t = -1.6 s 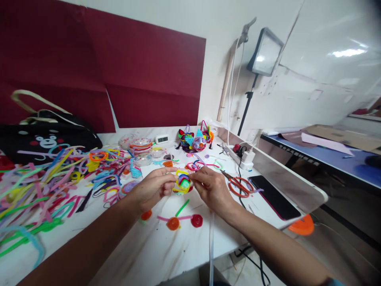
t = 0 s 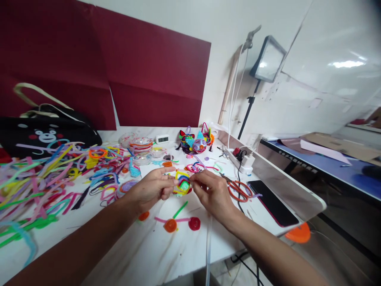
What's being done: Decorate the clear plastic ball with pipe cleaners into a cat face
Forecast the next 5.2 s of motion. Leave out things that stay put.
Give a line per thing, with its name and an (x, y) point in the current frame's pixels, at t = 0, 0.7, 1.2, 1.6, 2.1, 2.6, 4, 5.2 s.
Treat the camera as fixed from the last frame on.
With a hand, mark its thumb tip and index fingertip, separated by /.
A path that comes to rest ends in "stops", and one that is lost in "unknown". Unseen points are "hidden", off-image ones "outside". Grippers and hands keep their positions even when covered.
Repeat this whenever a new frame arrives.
clear plastic ball decorated with pipe cleaners: (182, 184) (182, 184) (183, 185) (184, 185) (185, 184) (179, 181) (196, 198) (196, 198)
short blue pipe cleaner piece: (185, 179) (183, 179) (183, 180) (184, 179) (185, 178) (190, 174) (200, 177) hidden
left hand: (182, 182)/(178, 168) (181, 181)/(176, 168) (180, 181)/(177, 170) (180, 182)/(177, 170) (179, 178)/(179, 171) (173, 173)/(173, 172) (194, 180)/(196, 183) (188, 177)/(188, 178)
right hand: (194, 182)/(188, 183) (193, 182)/(186, 184) (193, 183)/(188, 184) (193, 185)/(191, 184) (195, 184)/(193, 186) (201, 182)/(200, 182) (218, 187)/(215, 184) (230, 200)/(226, 199)

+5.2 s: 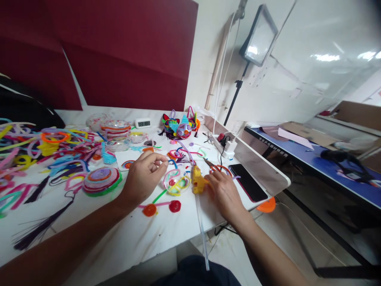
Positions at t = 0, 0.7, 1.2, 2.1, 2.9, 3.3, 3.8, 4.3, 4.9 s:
short blue pipe cleaner piece: hidden hidden hidden (170, 163) (171, 164) (170, 164) (173, 165) (175, 166) (182, 171)
red-handled scissors: (218, 169) (219, 170) (206, 184) (190, 186) (190, 185) (188, 183) (202, 159) (206, 160) (211, 162)
left hand: (166, 163)/(166, 164) (168, 163)/(166, 165) (168, 165)/(167, 168) (171, 169)/(169, 171) (173, 170)/(169, 173) (171, 169)/(168, 171) (166, 162)/(166, 165) (170, 168)/(174, 164) (178, 170)/(181, 171)
right hand: (209, 183)/(206, 183) (230, 175)/(223, 168) (207, 190)/(202, 177) (184, 191)/(188, 182) (184, 188)/(188, 180) (183, 181)/(190, 184) (198, 159)/(203, 157) (185, 164)/(183, 165) (185, 173)/(185, 178)

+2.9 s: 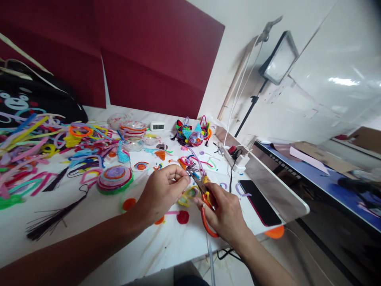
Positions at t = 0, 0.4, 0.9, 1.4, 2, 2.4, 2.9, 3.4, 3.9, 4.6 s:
short blue pipe cleaner piece: (190, 172) (188, 172) (189, 173) (190, 174) (200, 181) (205, 185) (206, 186) (208, 188) (205, 187) (205, 179)
red-handled scissors: (205, 197) (202, 194) (214, 169) (218, 171) (222, 174) stops
left hand: (191, 179)/(187, 181) (189, 178)/(185, 179) (182, 169)/(181, 171) (186, 175)/(189, 172) (198, 180)/(198, 181) (204, 188)/(204, 185) (205, 190)/(202, 191) (205, 191)/(204, 195) (203, 187)/(200, 197) (183, 182)/(178, 181)
right hand: (199, 199)/(202, 191) (198, 191)/(203, 195) (210, 169)/(214, 167) (200, 174)/(197, 174) (203, 184)/(201, 189) (208, 192)/(204, 192) (211, 193)/(208, 194) (211, 191)/(209, 193) (207, 191)/(206, 192) (210, 180)/(210, 180)

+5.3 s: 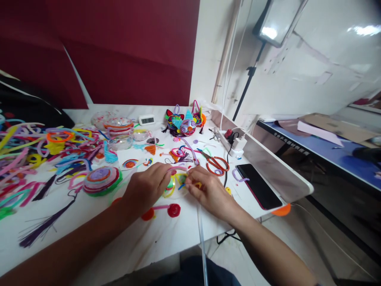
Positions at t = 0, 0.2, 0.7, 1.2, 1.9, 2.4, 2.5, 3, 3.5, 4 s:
clear plastic ball decorated with pipe cleaners: (175, 180) (178, 181) (181, 185) (174, 177) (172, 180) (174, 182) (174, 183) (172, 185) stops
short blue pipe cleaner piece: (182, 186) (184, 182) (184, 185) (183, 187) (185, 177) (188, 171) (188, 172) (182, 173) (180, 174) (179, 177)
left hand: (170, 174)/(172, 171) (173, 179)/(176, 172) (174, 182)/(186, 180) (174, 187)/(173, 169) (172, 193)/(169, 164) (171, 195)/(173, 171) (171, 195)/(172, 172) (173, 196)/(171, 176) (171, 195)/(173, 178) (171, 195)/(174, 179)
right hand: (189, 185)/(188, 187) (190, 184)/(186, 186) (196, 186)/(191, 177) (194, 189)/(188, 188) (192, 180)/(191, 179) (192, 172)/(196, 173) (192, 172)/(195, 174) (186, 173)/(190, 175) (183, 175)/(186, 176) (186, 178)/(180, 179)

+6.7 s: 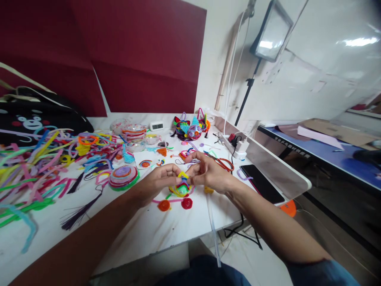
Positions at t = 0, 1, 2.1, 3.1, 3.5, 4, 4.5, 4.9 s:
clear plastic ball decorated with pipe cleaners: (181, 184) (181, 184) (181, 184) (177, 174) (176, 174) (175, 173) (173, 168) (175, 170)
short blue pipe cleaner piece: (184, 180) (184, 180) (183, 181) (197, 171) (197, 171) (197, 171) (197, 171) hidden
yellow hot glue gun: (209, 189) (209, 189) (209, 189) (210, 180) (209, 180) (215, 177) (215, 179) (215, 182)
left hand: (184, 181)/(181, 178) (184, 177)/(180, 177) (183, 177)/(179, 179) (178, 168)/(174, 168) (177, 168)/(173, 167) (174, 166)/(171, 166) (171, 162)/(167, 162) (173, 165)/(168, 164)
right hand: (189, 186)/(188, 164) (189, 182)/(188, 167) (188, 181)/(185, 168) (222, 190)/(217, 188) (225, 189)/(216, 180) (224, 187)/(216, 175) unknown

